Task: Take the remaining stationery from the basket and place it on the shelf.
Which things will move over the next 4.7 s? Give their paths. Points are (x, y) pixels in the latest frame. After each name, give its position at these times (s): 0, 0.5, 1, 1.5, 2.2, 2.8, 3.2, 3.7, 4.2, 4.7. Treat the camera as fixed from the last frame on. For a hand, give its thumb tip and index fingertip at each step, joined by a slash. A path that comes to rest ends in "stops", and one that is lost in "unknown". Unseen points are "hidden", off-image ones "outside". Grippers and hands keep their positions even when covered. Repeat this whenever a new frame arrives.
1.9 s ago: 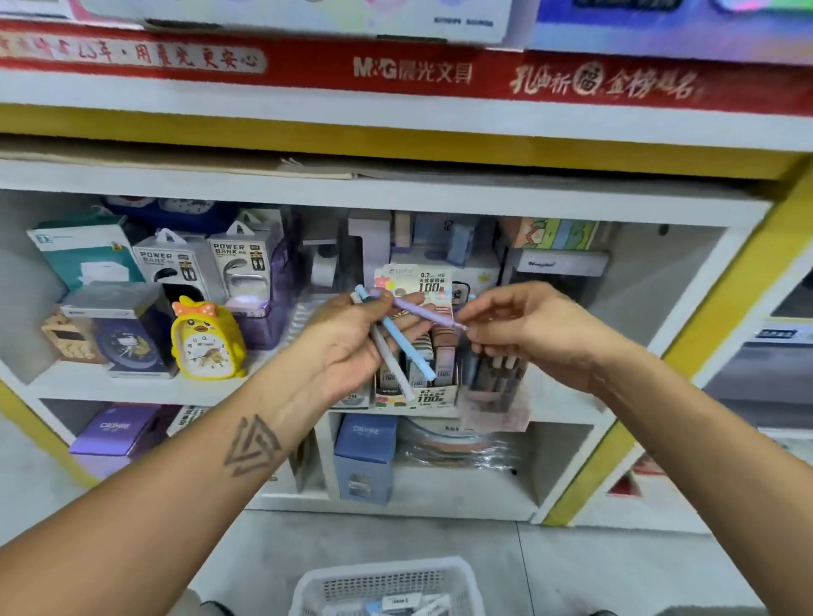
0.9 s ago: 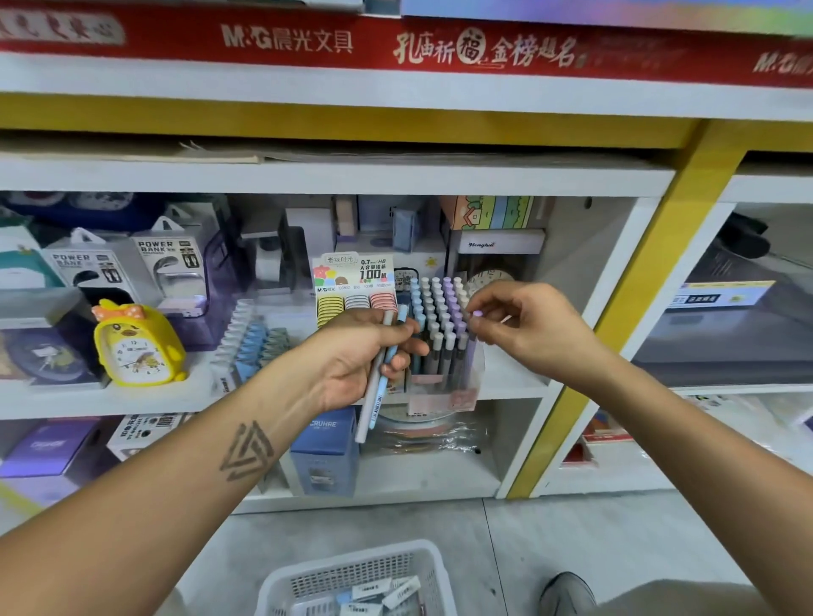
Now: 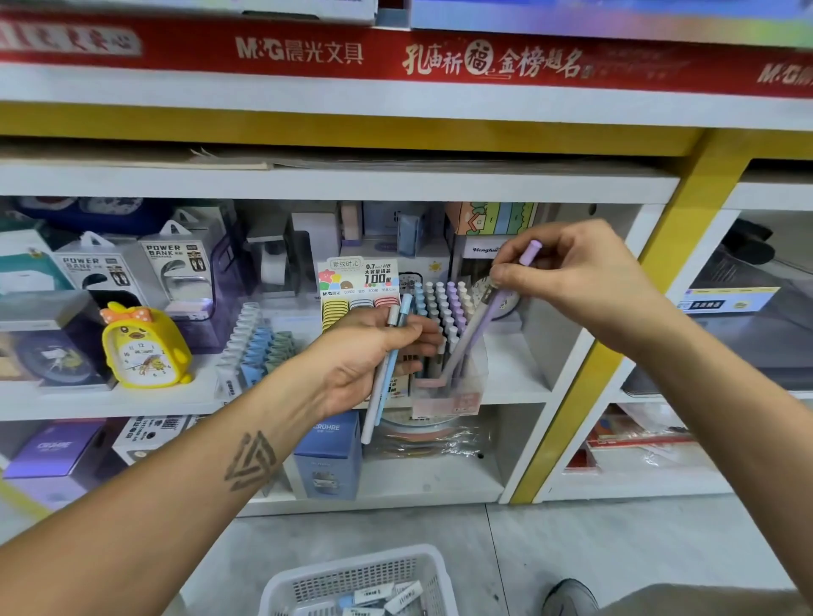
purple pen: (489, 305) (499, 306) (469, 358) (463, 363) stops
light blue pen: (391, 361) (382, 377) (389, 371) (387, 370) (387, 349) (428, 342) (417, 354) stops
gray pen: (382, 349) (390, 346) (416, 311) (412, 315) (389, 331) (352, 338) (362, 341) (393, 341) (432, 345) (433, 363)
off-white pen: (379, 385) (363, 388) (371, 381) (371, 383) (356, 376) (331, 380) (333, 384) (348, 388) (344, 366) (364, 357)
left hand: (422, 335)/(437, 333) (415, 350)/(427, 354) (419, 341)/(430, 338) (419, 344)/(430, 338) (395, 325)/(403, 330) (365, 337)/(377, 335) (376, 342)/(387, 336) (402, 352)/(417, 348) (375, 299)/(384, 330) (382, 316)/(393, 326)
right hand: (492, 276)/(494, 275) (493, 279)/(493, 278) (455, 352)/(463, 353) (460, 345)/(474, 348) (421, 294)/(418, 298) (435, 303)/(430, 301) (421, 333)/(416, 325) (420, 286)/(416, 275) (436, 310)/(433, 297) (420, 349)/(419, 346)

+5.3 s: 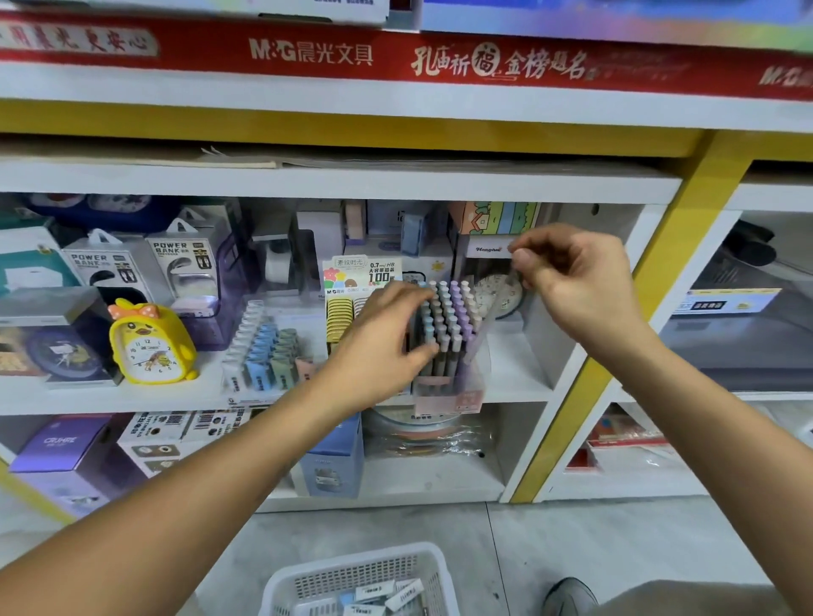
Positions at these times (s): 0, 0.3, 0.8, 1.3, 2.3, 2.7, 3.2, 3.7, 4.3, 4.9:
off-white pen: (489, 318) (481, 354) (479, 361) (482, 354) hidden hidden hidden hidden hidden hidden
beige pen: hidden hidden hidden hidden hidden hidden hidden outside (387, 609) outside
bunch of pastel erasers: (380, 597) (380, 597) (380, 597) (380, 597) (380, 597) outside outside outside outside outside
left hand: (436, 343)/(431, 288) (425, 384)/(450, 310) (427, 382)/(452, 311) (355, 493)/(365, 485) outside outside/(370, 589) outside/(379, 607) outside outside outside
right hand: (520, 254)/(511, 250) (489, 317)/(482, 316) (473, 341)/(480, 339) (405, 517)/(412, 529) outside/(418, 614) outside outside outside outside/(404, 608) outside/(395, 602)

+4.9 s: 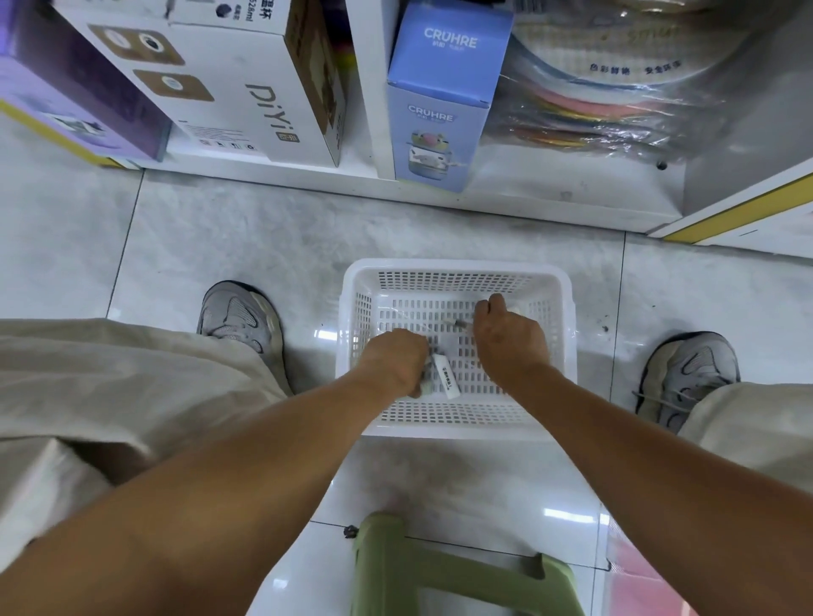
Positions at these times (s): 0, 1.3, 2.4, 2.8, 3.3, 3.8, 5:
beige pen: (464, 325) (468, 329) (436, 312) (472, 296) outside hidden hidden
bunch of pastel erasers: (429, 371) (438, 354) (399, 337) (418, 328) (588, 84) hidden hidden
left hand: (416, 385)/(412, 362) (459, 334)/(450, 357) (418, 333)/(414, 327) (448, 319)/(439, 315) (707, 80)/(645, 51) unknown
right hand: (498, 346)/(491, 314) (450, 354)/(455, 361) (435, 340)/(444, 323) (448, 321)/(455, 322) outside/(731, 73) unknown

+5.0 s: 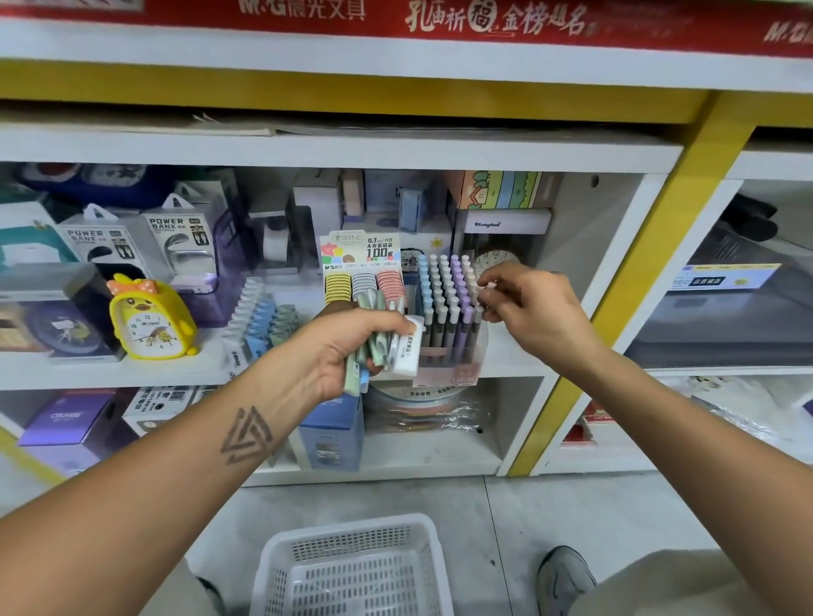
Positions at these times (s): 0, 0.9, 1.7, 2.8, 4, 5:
bunch of pastel erasers: (377, 338) (359, 326) (156, 310) (210, 330) (221, 329) (224, 329)
white eraser: (408, 345) (391, 330) (262, 271) (306, 320) hidden (286, 322)
white eraser: hidden hidden (176, 299) (230, 315) (253, 297) (287, 268)
left hand: (413, 338)/(407, 333) (393, 321)/(391, 311) (192, 283)/(183, 282) (243, 297)/(243, 305) (250, 286)/(267, 301) (251, 290)/(257, 305)
right hand: (486, 289)/(478, 287) (396, 279)/(395, 271) (268, 246)/(268, 247) (311, 302)/(292, 306) (264, 285)/(264, 273) (299, 272)/(290, 261)

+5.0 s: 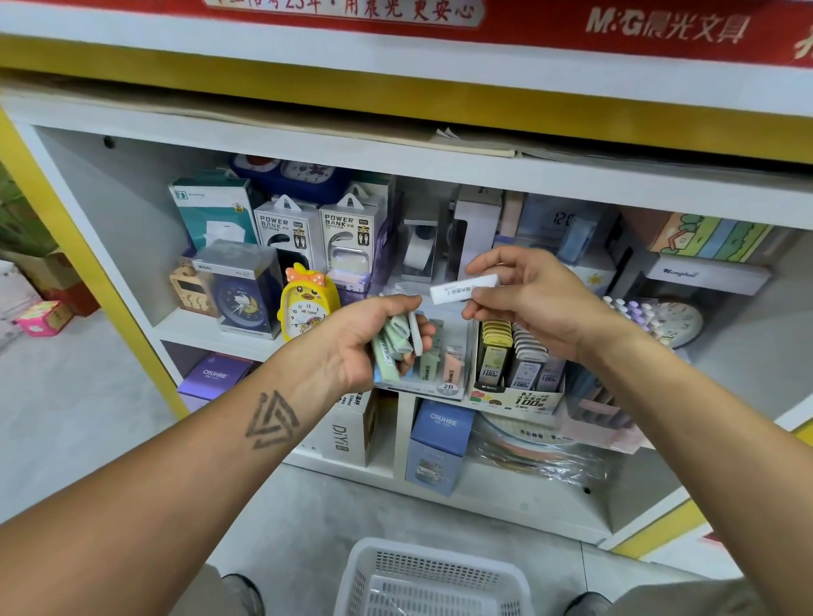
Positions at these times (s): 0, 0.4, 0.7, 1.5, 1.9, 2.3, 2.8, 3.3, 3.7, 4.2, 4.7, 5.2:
bunch of pastel erasers: (395, 340) (395, 346) (390, 348) (401, 352) (405, 350) (407, 357) (389, 344) (389, 349) (391, 347) (386, 338) (384, 333) (375, 335)
white eraser: (464, 290) (462, 329) (457, 341) hidden hidden hidden hidden hidden hidden hidden hidden hidden
white eraser: (415, 333) (414, 338) (410, 341) (426, 340) (431, 339) (443, 337) (467, 304) (458, 335) (460, 338) (458, 337) stops
green eraser: hidden hidden hidden hidden hidden hidden hidden (405, 332) (407, 331) (405, 310) (406, 301) (429, 290)
left hand: (427, 306)/(431, 323) (425, 311)/(431, 328) (422, 313)/(428, 330) (436, 313)/(446, 321) (440, 306)/(451, 317) (450, 313)/(465, 340) (414, 314)/(424, 333) (412, 310)/(427, 331) (418, 311)/(426, 329) (416, 301)/(426, 313) (413, 296)/(423, 306) (401, 301)/(415, 319)
right hand: (476, 295)/(468, 282) (470, 313)/(465, 308) (454, 326)/(454, 322) (427, 329)/(416, 312) (434, 327)/(426, 305) (438, 329)/(436, 313) (478, 288)/(467, 287) (452, 323)/(445, 319) (455, 327)/(448, 324) (411, 329)/(410, 306) (410, 310)/(403, 300) (433, 284)/(432, 279)

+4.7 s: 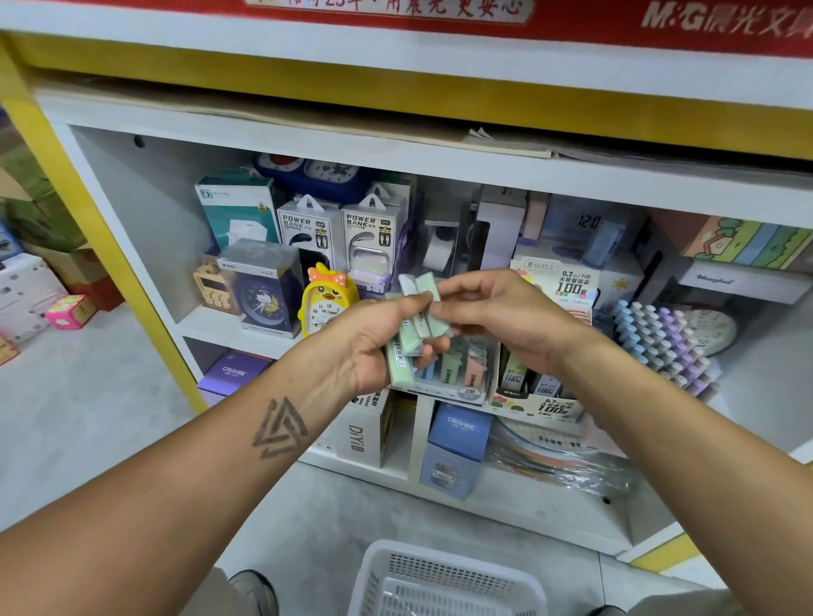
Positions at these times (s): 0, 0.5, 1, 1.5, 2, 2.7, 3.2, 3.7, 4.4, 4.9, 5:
bunch of pastel erasers: (408, 335) (398, 337) (397, 340) (398, 351) (402, 349) (391, 347) (382, 344) (386, 341) (395, 346) (404, 341) (407, 340)
green eraser: (432, 304) (455, 293) (467, 304) (457, 326) stops
white eraser: (413, 302) (406, 307) (407, 311) (410, 322) (429, 312) (445, 302) (446, 284) (468, 283) (478, 325) (478, 336) hidden
left hand: (437, 299)/(447, 309) (425, 303)/(439, 322) (426, 310)/(438, 324) (429, 331)/(432, 332) (433, 332)/(439, 326) (412, 310)/(420, 327) (400, 314)/(412, 322) (395, 317)/(409, 321) (406, 328)/(419, 328) (420, 328)/(435, 328) (425, 326)/(438, 325)
right hand: (435, 312)/(428, 302) (458, 286)/(457, 282) (475, 287)/(463, 277) (479, 316)/(464, 318) (443, 277)/(430, 286) (460, 276)/(458, 273) (469, 288)/(457, 280) (475, 275)/(470, 267) (482, 316)/(478, 313) (487, 321)/(476, 320) (475, 311)/(466, 312)

